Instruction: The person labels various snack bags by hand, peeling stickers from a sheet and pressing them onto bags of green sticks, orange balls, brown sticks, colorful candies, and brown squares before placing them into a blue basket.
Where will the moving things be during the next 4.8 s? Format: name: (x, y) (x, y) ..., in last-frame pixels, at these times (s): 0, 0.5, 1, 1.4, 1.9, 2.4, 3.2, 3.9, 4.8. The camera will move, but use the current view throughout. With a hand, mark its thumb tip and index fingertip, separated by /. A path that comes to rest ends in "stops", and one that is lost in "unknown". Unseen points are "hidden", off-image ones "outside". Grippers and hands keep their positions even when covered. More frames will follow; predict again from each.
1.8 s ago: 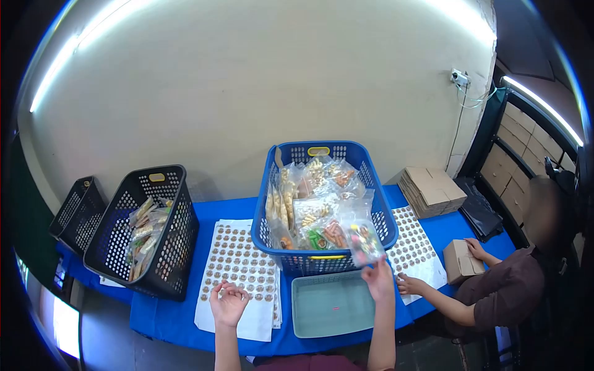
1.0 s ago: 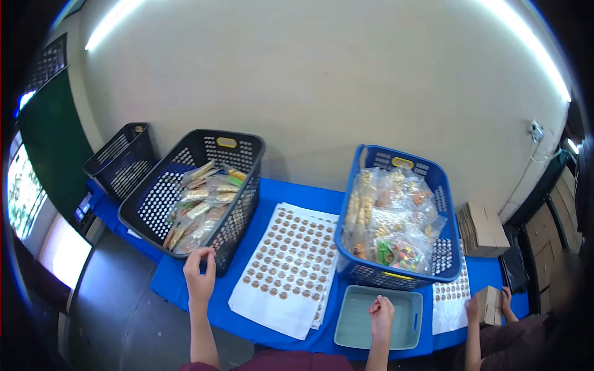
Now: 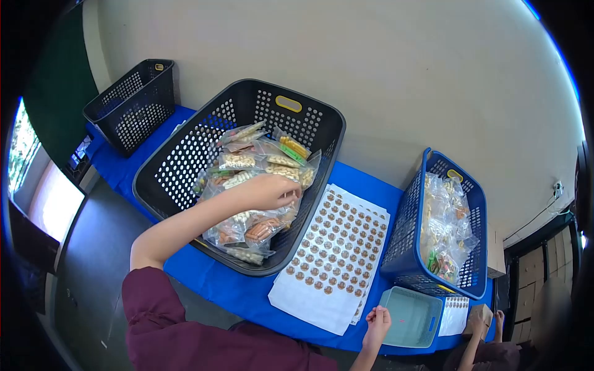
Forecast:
clear bag of brown square snacks: hidden hidden (298, 156) (343, 309) (316, 326) (367, 340) (305, 321) (234, 248) (233, 253)
round brown label sticker: (328, 289) (328, 289) (328, 289) (328, 289) (328, 289) (328, 289) (328, 289) (328, 289) (323, 301)
left hand: (293, 197)/(294, 195) (259, 223)/(262, 216) (299, 167)/(291, 160) (325, 295)/(324, 280) (289, 311)/(295, 280) (290, 308)/(289, 291) (306, 327)/(314, 315) (225, 257)/(230, 237) (222, 260)/(225, 240)
right hand: (381, 307)/(376, 312) (382, 310)/(376, 314) (370, 319)/(365, 320) (360, 328)/(349, 311) (333, 347)/(327, 348) (371, 339)/(370, 341) (325, 324)/(324, 321) (320, 296)/(331, 290) (318, 311)/(321, 300)

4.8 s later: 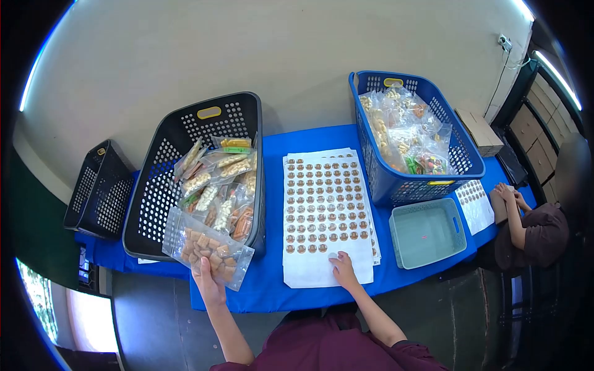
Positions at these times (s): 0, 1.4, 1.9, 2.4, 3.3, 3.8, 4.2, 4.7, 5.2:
clear bag of brown square snacks: (208, 249) (328, 264) (333, 269) (328, 267) (334, 273) (339, 272) (354, 261) (392, 234) (414, 223)
round brown label sticker: (333, 258) (339, 273) (335, 277) (329, 275) (335, 281) (342, 281) (355, 268) (400, 238) (423, 223)
left hand: (200, 259)/(198, 243) (324, 269)/(329, 263) (327, 269)/(333, 267) (331, 282)/(331, 270) (333, 282)/(335, 274) (335, 278)/(336, 273) (347, 269)/(340, 271) (388, 247)/(383, 242) (408, 230)/(403, 232)
right hand: (334, 269)/(331, 258) (349, 271)/(350, 264) (341, 275)/(349, 267) (334, 273)/(346, 265) (344, 268)/(344, 259) (346, 272)/(345, 264) (354, 264)/(352, 255) (396, 245)/(391, 237) (421, 229)/(416, 222)

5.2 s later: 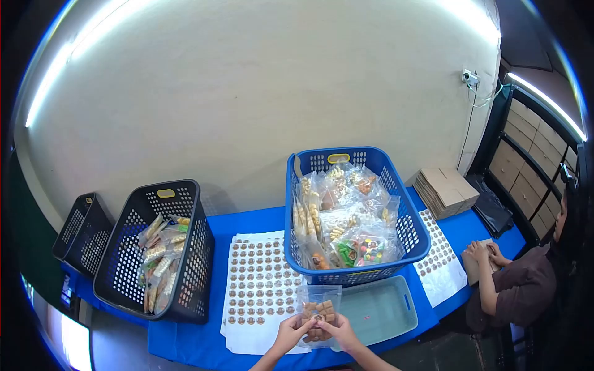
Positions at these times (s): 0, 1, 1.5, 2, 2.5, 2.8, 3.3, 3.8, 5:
clear bag of brown square snacks: (318, 315) (334, 306) (330, 308) (336, 299) (335, 293) (332, 296) (320, 306) (301, 315) (341, 315)
round brown label sticker: (317, 320) (335, 312) (331, 313) (336, 304) (337, 298) (332, 302) (317, 313) hidden hidden
left hand: (312, 322)/(311, 321) (334, 314)/(329, 308) (328, 312)/(327, 310) (330, 311)/(329, 307) (330, 304)/(326, 298) (326, 305)/(324, 300) (309, 292)/(312, 293) (298, 297)/(299, 299) (341, 310)/(340, 311)
right hand: (320, 323)/(320, 315) (341, 310)/(336, 304) (337, 302)/(333, 301) (339, 296)/(337, 293) (338, 302)/(341, 291) (340, 305)/(339, 296) (339, 308)/(345, 291) (316, 312)/(324, 313) (349, 313)/(351, 312)

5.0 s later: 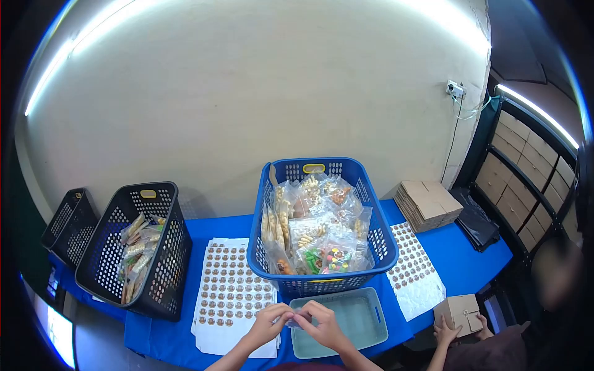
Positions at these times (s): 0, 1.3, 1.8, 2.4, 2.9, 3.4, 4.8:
clear bag of brown square snacks: (292, 320) (239, 312) (279, 287) (341, 254) (349, 221) (331, 251) (331, 251)
round brown label sticker: hidden (243, 315) (277, 292) (338, 256) (345, 223) hidden hidden
left hand: (292, 315)/(292, 316) (229, 276)/(231, 290) (241, 281)/(270, 275) (261, 296)/(273, 289) (242, 304)/(247, 300) (249, 312)/(253, 307) (84, 258)/(88, 257)
right hand: (298, 318)/(302, 317) (277, 319)/(272, 323) (304, 311)/(303, 306) (338, 282)/(338, 272) (350, 243)/(364, 231) (340, 307)/(339, 313) (204, 338)/(202, 337)

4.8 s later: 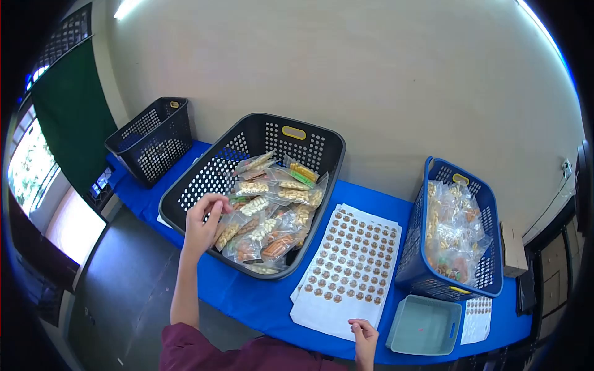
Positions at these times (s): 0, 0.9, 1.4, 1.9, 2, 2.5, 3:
clear bag of orange-brown sticks: hidden hidden (262, 170) (366, 303) (375, 309) (357, 318) (274, 276)
left hand: (219, 203)/(226, 202) (238, 223)/(236, 214) (242, 174)/(244, 167) (347, 328)/(354, 324) (361, 337)/(370, 328) (360, 326)/(358, 318) (268, 283)/(276, 270)
right hand: (354, 325)/(351, 323) (335, 317)/(333, 315) (329, 321)/(328, 318) (341, 324)/(379, 301) (362, 325)/(384, 308) (354, 337)/(348, 329) (330, 308)/(344, 298)

